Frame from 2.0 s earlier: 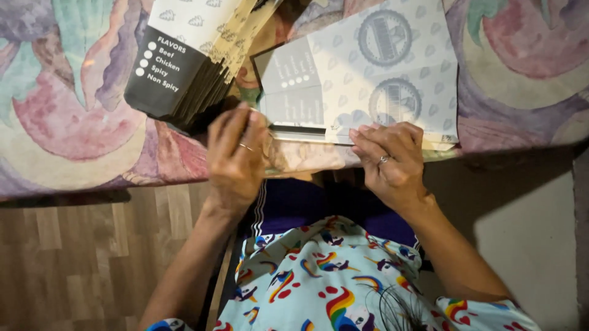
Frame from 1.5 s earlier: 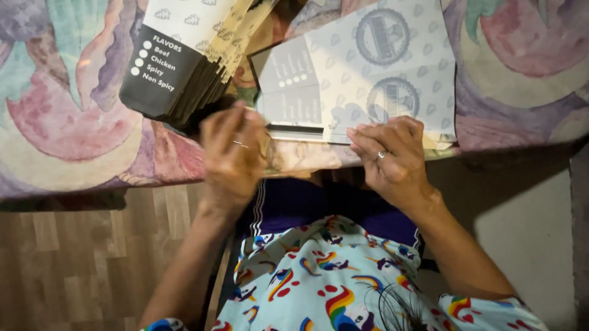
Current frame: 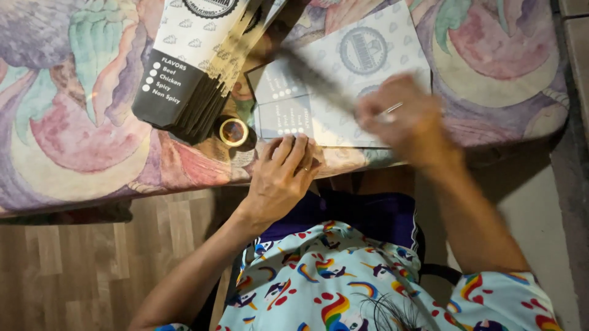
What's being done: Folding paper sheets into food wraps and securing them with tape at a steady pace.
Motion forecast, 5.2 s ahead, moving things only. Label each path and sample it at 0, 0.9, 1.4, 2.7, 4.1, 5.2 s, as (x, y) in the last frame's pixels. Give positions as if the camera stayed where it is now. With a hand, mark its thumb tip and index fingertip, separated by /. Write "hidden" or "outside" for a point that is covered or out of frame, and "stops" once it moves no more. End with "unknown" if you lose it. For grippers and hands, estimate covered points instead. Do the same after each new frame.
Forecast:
printed shawarma wrapper sheet: (342, 87) (346, 78) (343, 80) (342, 98) (349, 99) (349, 98)
left hand: (321, 159)/(312, 144) (332, 149)/(311, 115) (337, 144)/(313, 113) (323, 137)/(313, 125) (289, 107)/(293, 116) (314, 122)/(323, 115)
right hand: (357, 108)/(363, 109) (325, 123)/(335, 119) (331, 27)/(332, 22) (323, 118)/(330, 118) (393, 136)/(392, 134) (398, 139)/(393, 134)

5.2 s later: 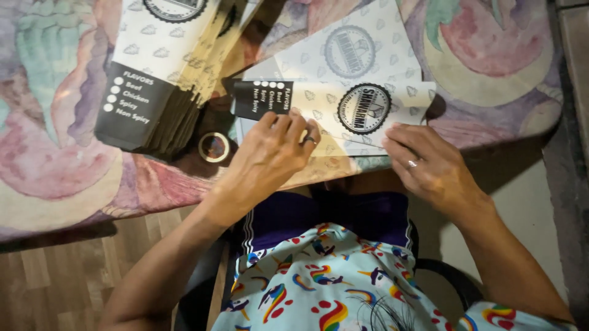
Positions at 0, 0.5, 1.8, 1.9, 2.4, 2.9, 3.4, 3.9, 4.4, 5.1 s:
small roll of tape: (214, 147) (214, 147) (292, 94) (301, 96) (256, 85) (248, 91) (239, 97) (230, 103) hidden hidden
printed shawarma wrapper sheet: (336, 109) (334, 108) (318, 108) (324, 109) (333, 106) (317, 105) (324, 106) (340, 105) (327, 107) (324, 108)
left hand: (299, 134)/(309, 126) (300, 143)/(311, 121) (310, 166)/(327, 133) (305, 158)/(332, 128) (327, 162)/(332, 135) (306, 156)/(331, 126) (333, 180)/(334, 124) (334, 170)/(331, 136) (335, 180)/(338, 125) (334, 179)/(339, 125)
right hand: (389, 150)/(383, 145) (395, 149)/(383, 147) (287, 108)/(286, 91) (305, 114)/(296, 96) (264, 100)/(247, 89) (339, 104)/(332, 90) (396, 91)/(397, 81) (258, 99)/(242, 102) (408, 110)/(409, 102) (338, 104)/(330, 90)

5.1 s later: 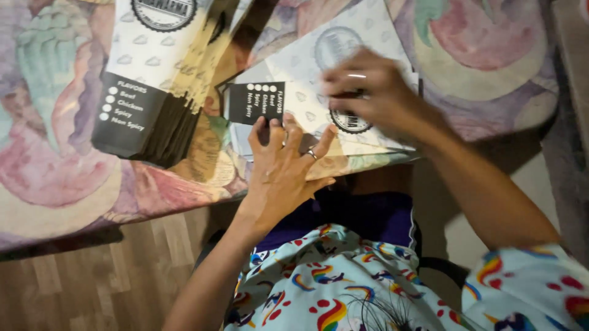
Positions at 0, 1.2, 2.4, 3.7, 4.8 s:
printed shawarma wrapper sheet: (318, 109) (332, 120) (133, 79) stops
printed shawarma wrapper sheet: (318, 60) (318, 60) (318, 60) (326, 93) (324, 91)
left hand: (331, 179)/(333, 125) (306, 137)/(339, 127) (206, 105)/(111, 30) (260, 164)/(248, 132) (253, 162)/(246, 129)
right hand: (332, 104)/(324, 91) (456, 98)/(461, 88) (403, 144)/(415, 115) (343, 161)/(346, 146) (347, 147)/(343, 142)

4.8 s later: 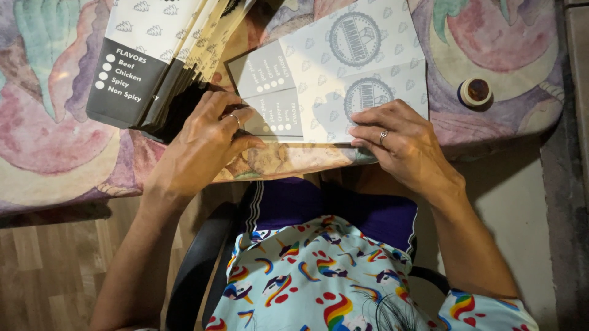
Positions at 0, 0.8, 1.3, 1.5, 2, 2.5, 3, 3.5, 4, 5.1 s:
printed shawarma wrapper sheet: (333, 78) (334, 79) (336, 78) (337, 78) (336, 75) (335, 76) (328, 78) (325, 75) (323, 75) (320, 46)
left hand: (257, 144)/(252, 109) (261, 141)/(252, 111) (261, 135)/(254, 116) (261, 136)/(253, 114) (273, 139)/(268, 131) (275, 132)/(269, 131) (260, 127)/(264, 129) (262, 133)/(258, 133) (259, 128)/(249, 132) (256, 126)/(268, 133)
right hand: (353, 136)/(350, 129) (354, 135)/(352, 130) (347, 143)/(352, 130) (349, 131)/(354, 130) (349, 126)/(352, 130) (322, 132)/(325, 130) (318, 126)/(324, 133) (306, 132)/(310, 138) (306, 130)/(312, 136) (312, 129)/(311, 126)

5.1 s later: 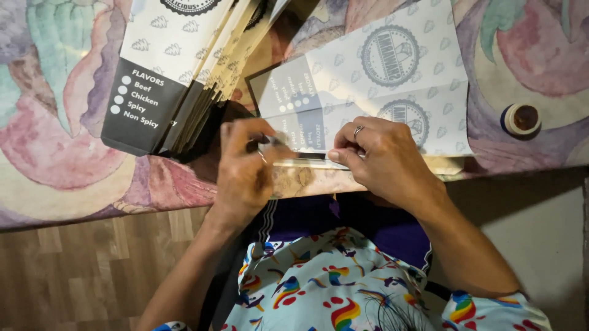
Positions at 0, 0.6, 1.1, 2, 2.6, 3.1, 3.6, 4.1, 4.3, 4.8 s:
small roll of tape: (522, 120) (522, 120) (522, 120) (522, 120) (522, 120) (522, 120) (522, 120) (522, 120) (533, 119) (439, 169)
left hand: (277, 149)/(290, 158) (321, 194)/(320, 158) (326, 216)/(327, 157) (316, 212)/(362, 155) (320, 208)/(369, 157) (320, 206)/(369, 159) (319, 207)/(367, 156) (323, 207)/(368, 157) stops
right hand: (336, 153)/(336, 151) (352, 155)/(361, 157) (359, 158)/(366, 154) (384, 161)/(390, 154) (407, 160)/(422, 159) (403, 160)/(423, 159) (419, 156)/(437, 159) (504, 133)/(515, 129) (505, 120)/(530, 119) (429, 181)/(434, 183)

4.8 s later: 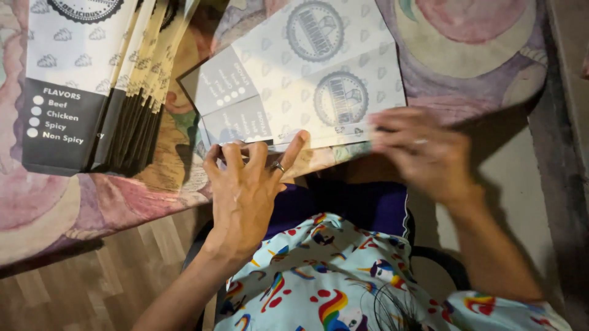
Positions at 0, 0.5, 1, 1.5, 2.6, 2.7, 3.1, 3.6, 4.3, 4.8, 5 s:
small roll of tape: (377, 131) (396, 124) (405, 126) (401, 127) (262, 149) (281, 147) (253, 145) (281, 143) (216, 150) (210, 148) (187, 157)
printed shawarma wrapper sheet: (299, 81) (298, 80) (300, 78) (299, 79) (288, 83) (287, 83) (292, 85) (292, 85) (292, 86) (294, 82) (296, 83)
left hand: (284, 190)/(307, 132) (291, 190)/(306, 133) (286, 177)/(308, 132) (266, 174)/(308, 133) (275, 174)/(257, 142) (275, 173)/(254, 139) (279, 174)/(261, 141) (294, 154)/(285, 138) (221, 161)/(215, 145) (219, 159)/(209, 140) (194, 167)/(186, 144)
right hand: (372, 145)/(375, 146) (390, 131)/(394, 134) (397, 137)/(404, 131) (391, 138)/(403, 130) (257, 162)/(258, 152) (281, 156)/(281, 147) (267, 155)/(243, 107) (298, 151)/(295, 140) (297, 152)/(291, 139) (298, 150)/(294, 138) (297, 144)/(295, 137)

